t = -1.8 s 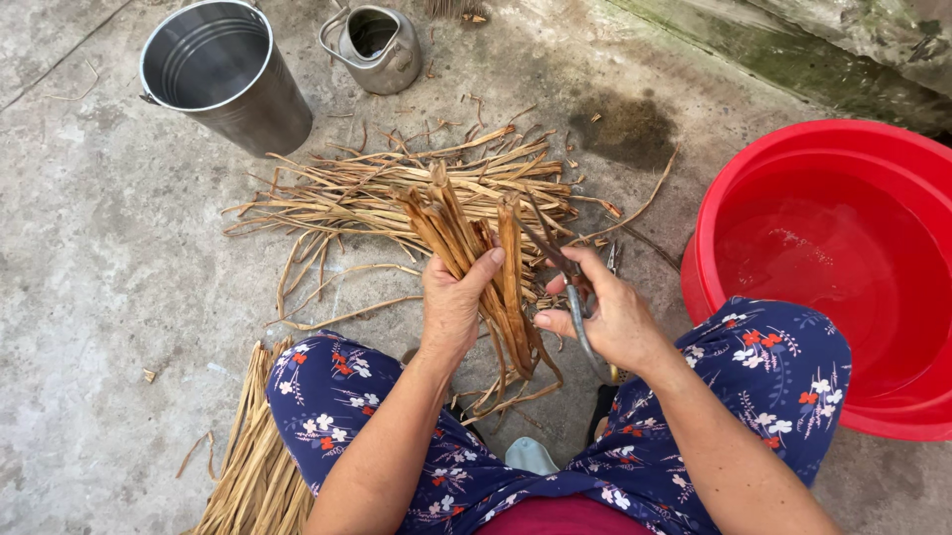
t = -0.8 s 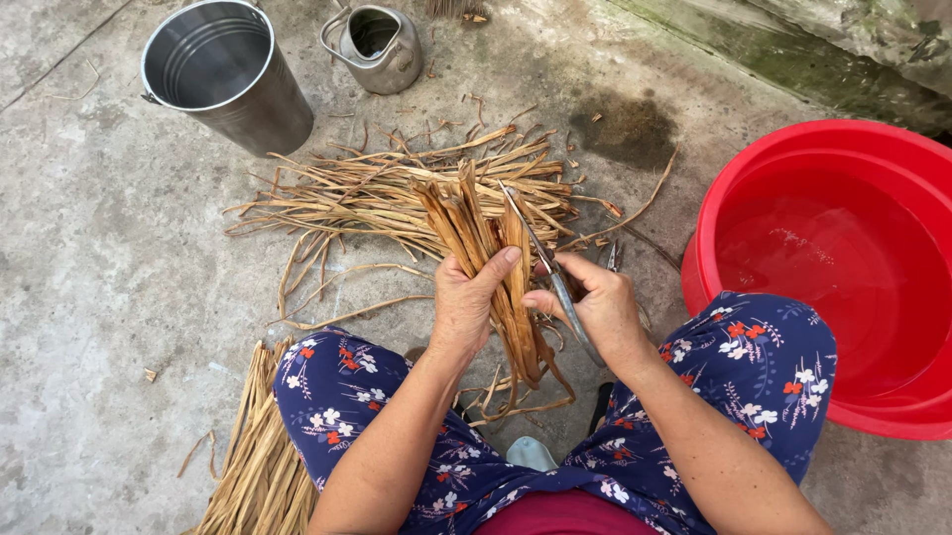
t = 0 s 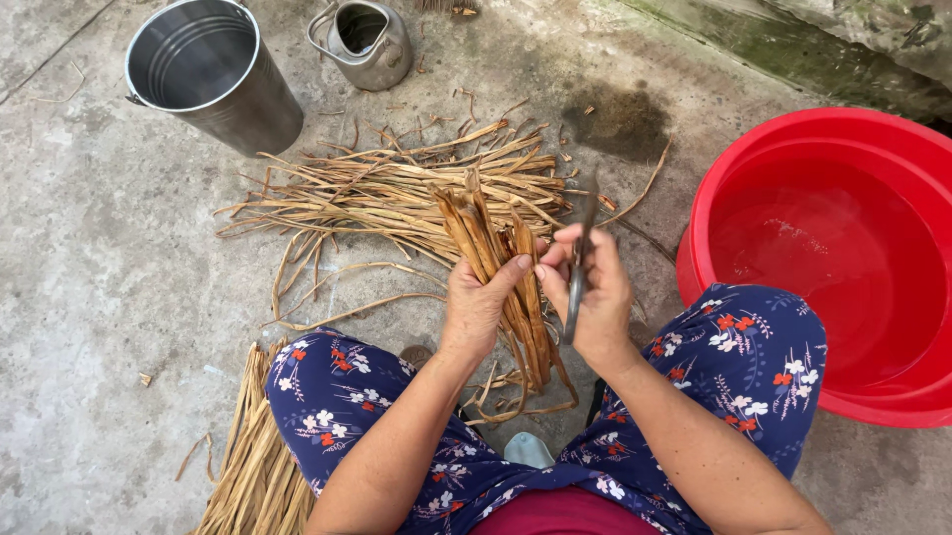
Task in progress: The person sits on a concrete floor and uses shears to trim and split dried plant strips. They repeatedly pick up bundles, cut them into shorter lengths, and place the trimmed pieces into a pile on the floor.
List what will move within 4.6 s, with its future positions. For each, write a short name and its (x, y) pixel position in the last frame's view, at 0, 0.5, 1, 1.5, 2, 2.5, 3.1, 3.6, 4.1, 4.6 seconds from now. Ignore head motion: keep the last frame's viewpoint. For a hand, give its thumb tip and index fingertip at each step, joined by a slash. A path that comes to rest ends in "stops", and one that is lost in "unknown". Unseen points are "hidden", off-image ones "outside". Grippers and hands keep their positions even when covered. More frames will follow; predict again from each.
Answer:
large metal shears: (580, 256) (597, 222) (638, 210) (580, 253) (586, 284) (593, 258) (552, 280) (549, 274) (584, 261) (611, 229)
bundle of dried plant strips: (509, 285) (522, 293) (524, 298) (494, 291) (468, 290) (470, 286) (495, 290) (500, 289) (521, 290) (526, 302)
left hand: (525, 261)/(525, 244) (537, 280)/(535, 255) (541, 288)/(540, 273) (515, 265)/(512, 256) (499, 275)/(498, 264) (503, 269)/(492, 255) (518, 268)/(515, 255) (520, 264)/(519, 253) (540, 279)/(537, 254) (541, 301)/(560, 287)
right hand: (536, 270)/(558, 235) (551, 256)/(568, 217) (581, 244)/(601, 205) (554, 283)/(565, 240) (567, 322)/(571, 277) (572, 296)/(579, 268) (517, 311)/(550, 253) (521, 301)/(542, 262) (540, 284)/(563, 245) (566, 255)/(583, 224)

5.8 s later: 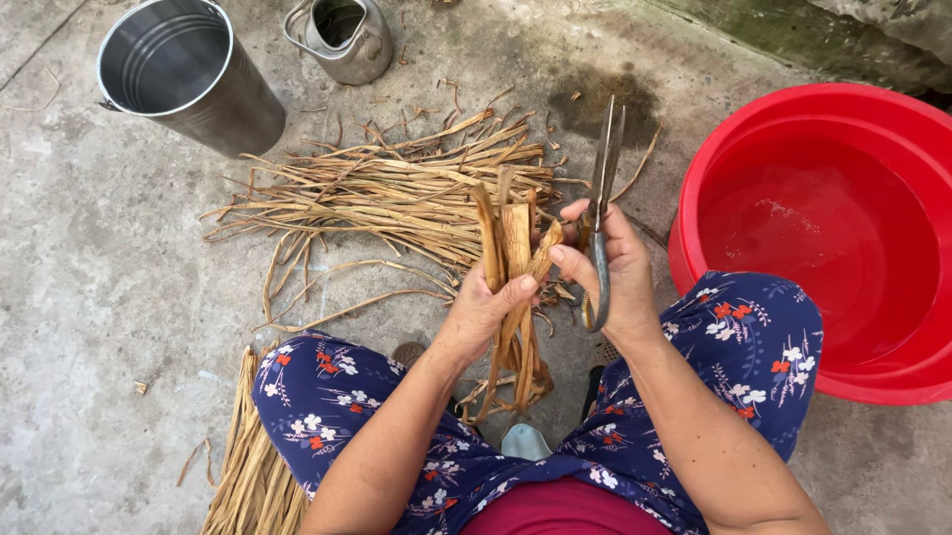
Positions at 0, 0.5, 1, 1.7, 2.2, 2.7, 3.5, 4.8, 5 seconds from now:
large metal shears: (598, 218) (596, 237) (542, 263) (540, 263) (597, 221) (561, 243) (579, 229) (579, 259) (589, 259)
bundle of dried plant strips: (515, 291) (511, 294) (484, 282) (490, 280) (514, 287) (526, 294) (520, 293) (500, 285) (511, 291)
left hand: (539, 284)/(536, 250) (533, 283)/(533, 261) (498, 253)/(497, 235) (507, 253)/(510, 242) (533, 272)/(542, 250) (553, 281)/(544, 252) (544, 281)/(542, 256) (519, 264)/(515, 248) (527, 267)/(528, 255)
right hand: (551, 254)/(565, 219) (552, 255)/(572, 216) (513, 303)/(537, 246) (516, 289)/(528, 262) (546, 254)/(564, 218) (528, 268)/(554, 226) (541, 261)/(556, 227) (535, 277)/(552, 249) (538, 274)/(558, 242)

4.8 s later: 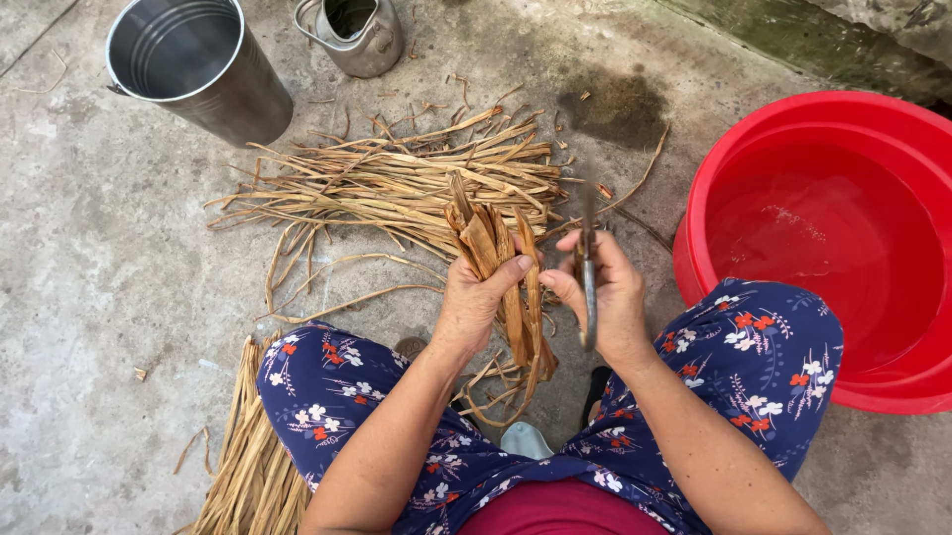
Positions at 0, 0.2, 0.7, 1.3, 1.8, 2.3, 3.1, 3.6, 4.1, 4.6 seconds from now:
large metal shears: (586, 259) (596, 259) (609, 215) (597, 230) (599, 233) (605, 227) (541, 269) (565, 259) (565, 242) (555, 230)
bundle of dried plant strips: (506, 282) (516, 289) (529, 290) (522, 288) (522, 292) (519, 289) (505, 279) (516, 284) (536, 292) (529, 295)
left hand: (525, 262)/(522, 246) (533, 265)/(534, 253) (544, 281)/(544, 254) (538, 267)/(543, 247) (543, 274)/(550, 259) (532, 266)/(533, 249) (511, 250)/(513, 234) (525, 254)/(534, 233) (533, 273)/(549, 239) (558, 292)/(555, 255)
right hand: (541, 275)/(559, 248) (545, 272)/(566, 240) (562, 256)/(572, 222) (548, 260)/(564, 224) (553, 259)/(575, 218) (553, 260)/(579, 215) (511, 297)/(539, 251) (525, 285)/(547, 244) (535, 272)/(551, 226) (540, 272)/(552, 223)

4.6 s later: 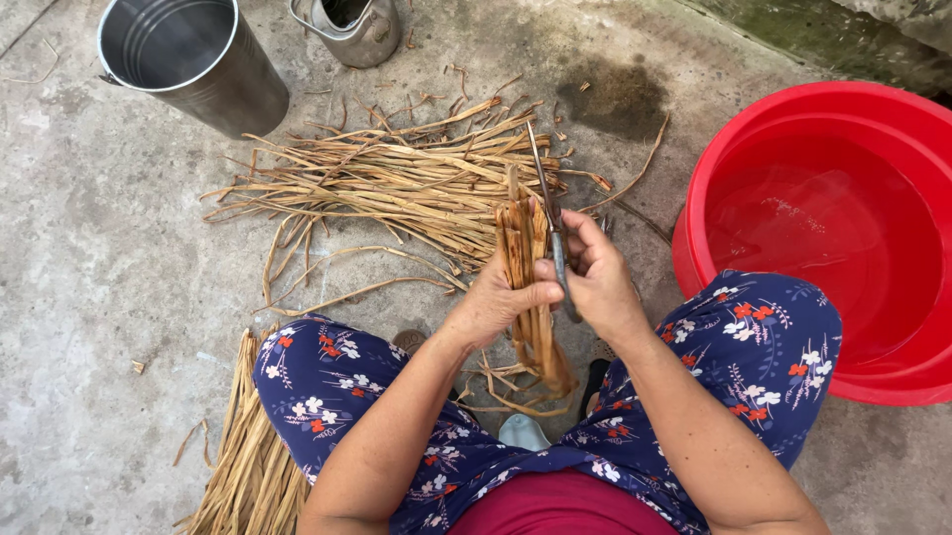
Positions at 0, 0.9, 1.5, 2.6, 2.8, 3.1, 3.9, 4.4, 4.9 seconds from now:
large metal shears: (553, 223) (584, 264) (594, 231) (691, 220) (663, 223) (737, 190) (583, 243) (616, 236) (694, 216)
bundle of dried plant strips: (527, 288) (509, 303) (545, 275) (448, 224) (412, 217) (353, 211) (432, 258) (443, 259) (411, 258)
left hand: (556, 285)/(553, 248) (530, 315)/(553, 292) (561, 298)/(560, 284) (347, 133)/(357, 117) (300, 116)/(314, 98) (320, 131)/(347, 122) (459, 265)/(479, 269) (467, 269)/(482, 272) (430, 271)/(452, 270)
right hand: (538, 266)/(550, 216) (579, 292)/(576, 233) (552, 239)/(586, 187) (616, 276)/(634, 223) (614, 269)/(616, 230) (698, 205)/(720, 181) (573, 296)/(587, 222) (590, 295)/(615, 219) (665, 262)/(661, 208)

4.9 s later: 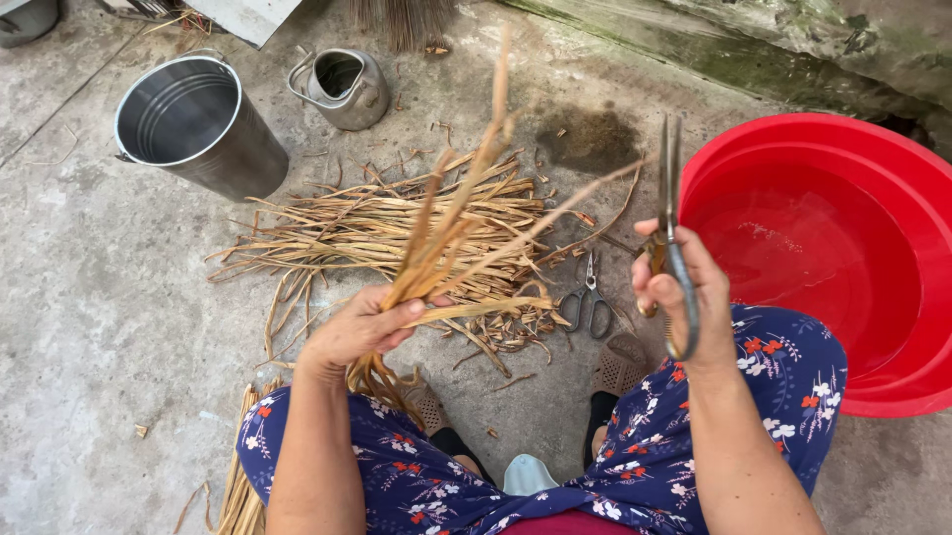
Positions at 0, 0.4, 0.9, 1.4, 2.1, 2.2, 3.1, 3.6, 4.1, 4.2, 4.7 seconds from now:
large metal shears: (666, 238) (631, 260) (594, 257) (587, 253) (636, 223) (608, 261) (557, 263) (592, 243) (557, 275) (558, 269) (529, 326)
bundle of dried plant strips: (405, 297) (380, 297) (392, 308) (410, 316) (373, 316) (351, 308) (391, 314) (386, 311) (379, 296) (387, 296) (326, 274)
left hand: (424, 308)/(446, 306) (395, 313)/(419, 313) (401, 335)/(427, 338) (421, 345)/(442, 346) (387, 336)/(410, 337) (367, 328)/(392, 325) (404, 333)/(425, 338) (397, 328)/(417, 334) (398, 305)/(420, 309) (403, 308)/(424, 310) (338, 261)/(367, 257)
right hand: (644, 283)/(637, 234) (618, 312)/(612, 254) (599, 294)/(576, 256) (583, 287)/(568, 267) (635, 250)/(606, 237) (608, 287)/(582, 273) (535, 299)/(537, 256) (567, 274)/(572, 246) (540, 318)/(541, 274) (541, 309)/(542, 272) (535, 351)/(507, 326)

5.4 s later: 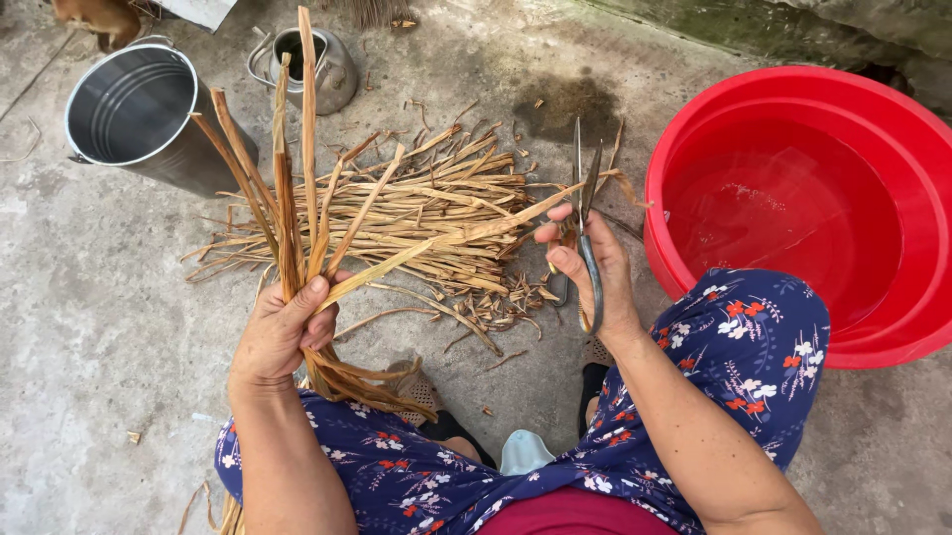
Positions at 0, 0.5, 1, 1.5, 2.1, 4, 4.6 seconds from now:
large metal shears: (580, 224) (548, 231) (484, 254) (506, 114) (446, 264) (672, 184) (677, 146)
bundle of dried plant strips: (303, 282) (336, 252) (428, 218) (474, 210) (386, 238) outside (230, 490)
left hand: (322, 278)/(346, 278) (358, 232)/(365, 240) (415, 225)/(395, 186) (512, 252)/(515, 241) (390, 207)/(412, 210) (250, 453)/(212, 449) (306, 383)/(226, 380)
right hand: (549, 251)/(554, 219) (504, 277)/(513, 221) (434, 275)/(440, 224) (473, 133)/(489, 97) (469, 289)/(450, 236) (651, 153)/(628, 135) (654, 141)/(651, 136)

